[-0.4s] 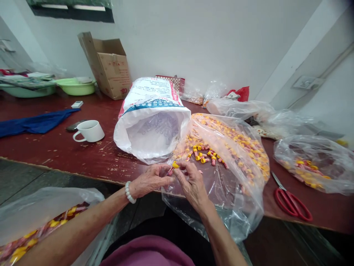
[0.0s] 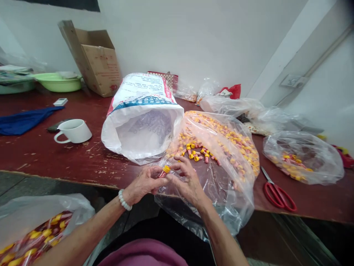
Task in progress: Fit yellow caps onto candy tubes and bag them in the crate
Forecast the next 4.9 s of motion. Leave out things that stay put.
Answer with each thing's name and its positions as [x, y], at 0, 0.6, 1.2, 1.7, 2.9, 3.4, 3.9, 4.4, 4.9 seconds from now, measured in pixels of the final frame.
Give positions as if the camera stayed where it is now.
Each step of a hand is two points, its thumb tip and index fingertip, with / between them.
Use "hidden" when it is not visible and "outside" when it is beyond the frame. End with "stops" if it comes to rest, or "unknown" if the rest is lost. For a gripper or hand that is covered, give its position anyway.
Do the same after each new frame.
bunch of clear plastic tubes: [161, 176] [163, 180] [166, 179] [165, 178] [92, 202] hidden hidden hidden hidden
yellow cap with pink insert: [166, 170] [168, 175] [173, 179] [172, 174] [100, 192] hidden hidden hidden hidden
yellow cap with pink insert: hidden hidden [172, 169] [168, 172] [86, 196] hidden hidden hidden hidden
left hand: [170, 180]/[169, 179] [172, 185]/[170, 182] [176, 189]/[176, 187] [171, 187]/[172, 183] [108, 200]/[113, 189] unknown

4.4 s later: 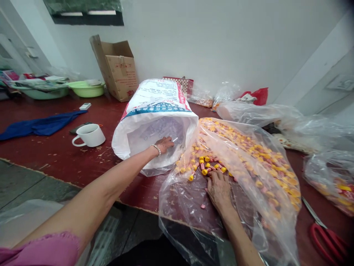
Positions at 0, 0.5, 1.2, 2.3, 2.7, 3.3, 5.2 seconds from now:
bunch of clear plastic tubes: hidden hidden hidden [174, 199] [170, 201] [169, 192] hidden
yellow cap with pink insert: hidden hidden [214, 176] [185, 190] [178, 186] [170, 179] hidden
left hand: [165, 148]/[173, 148] [152, 159]/[158, 157] [168, 149]/[163, 151] [180, 217]/[188, 205] [182, 203]/[185, 197] [177, 193]/[174, 184] unknown
right hand: [210, 177]/[208, 174] [211, 178]/[208, 175] [213, 178]/[210, 175] [182, 194]/[181, 179] [175, 204]/[179, 177] [266, 175]/[259, 177] outside

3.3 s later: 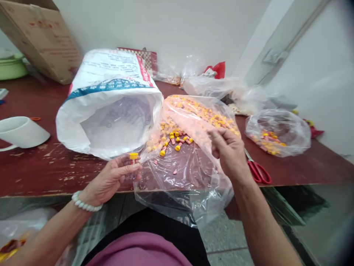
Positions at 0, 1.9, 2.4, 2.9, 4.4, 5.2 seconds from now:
bunch of clear plastic tubes: [134, 168] hidden hidden [146, 194] [117, 193] [125, 204]
yellow cap with pink insert: hidden hidden hidden hidden [167, 150] [132, 197]
right hand: [209, 132]/[206, 136] [276, 130]/[272, 127] [297, 113]/[298, 110] [201, 164]/[192, 153] [165, 152]/[164, 150] [152, 201]/[129, 198]

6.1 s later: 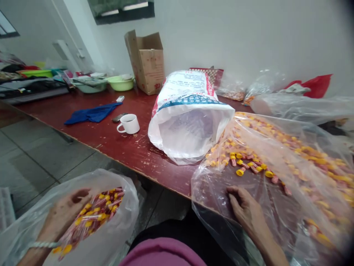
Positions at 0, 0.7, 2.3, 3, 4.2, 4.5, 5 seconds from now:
bunch of clear plastic tubes: hidden hidden [212, 171] [235, 184] [213, 183] [210, 186] [209, 183]
yellow cap with pink insert: hidden hidden hidden hidden [227, 178] [222, 184] [218, 180]
right hand: [231, 194]/[227, 190] [246, 192]/[241, 190] [204, 179]/[209, 160] [243, 176]/[225, 168] [249, 186]/[240, 180] [241, 182]/[230, 180] [238, 162]/[239, 161]

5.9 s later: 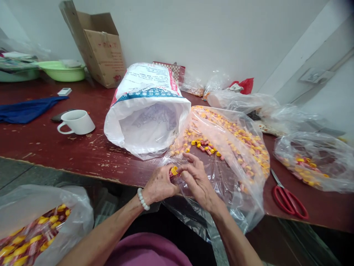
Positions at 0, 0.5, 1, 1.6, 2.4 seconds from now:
bunch of clear plastic tubes: [173, 177] [168, 171] [167, 170] [173, 175] [167, 175]
yellow cap with pink insert: [174, 171] [167, 165] [167, 163] [173, 168] [167, 167]
yellow cap with pink insert: hidden hidden [193, 159] [183, 176] [171, 174]
left hand: [179, 184]/[179, 178] [169, 178]/[170, 173] [169, 176]/[171, 169] [174, 181]/[176, 175] [173, 187]/[172, 180]
right hand: [183, 171]/[177, 170] [187, 151]/[186, 145] [195, 160]/[190, 156] [191, 176]/[176, 173] [190, 183]/[178, 165]

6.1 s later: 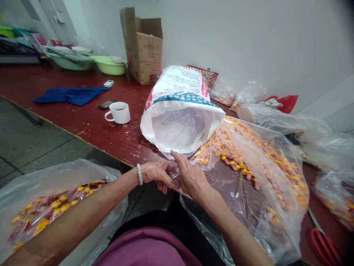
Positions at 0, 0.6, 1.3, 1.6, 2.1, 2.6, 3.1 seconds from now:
bunch of clear plastic tubes: [173, 172] [181, 173] [185, 174] [183, 176] [187, 182] [182, 180] [190, 184]
yellow cap with pink insert: hidden hidden hidden [230, 166] [198, 182] [191, 178] [200, 185]
left hand: [177, 188]/[178, 183] [191, 181]/[192, 169] [194, 183]/[193, 173] [197, 187]/[195, 177] [201, 196]/[199, 189] [196, 190]/[192, 182] [201, 196]/[201, 188]
right hand: [174, 178]/[173, 155] [168, 188]/[191, 160] [230, 164]/[228, 161] [226, 167]/[224, 165] [196, 197]/[199, 183] [222, 174]/[227, 166] [219, 184]/[213, 177]

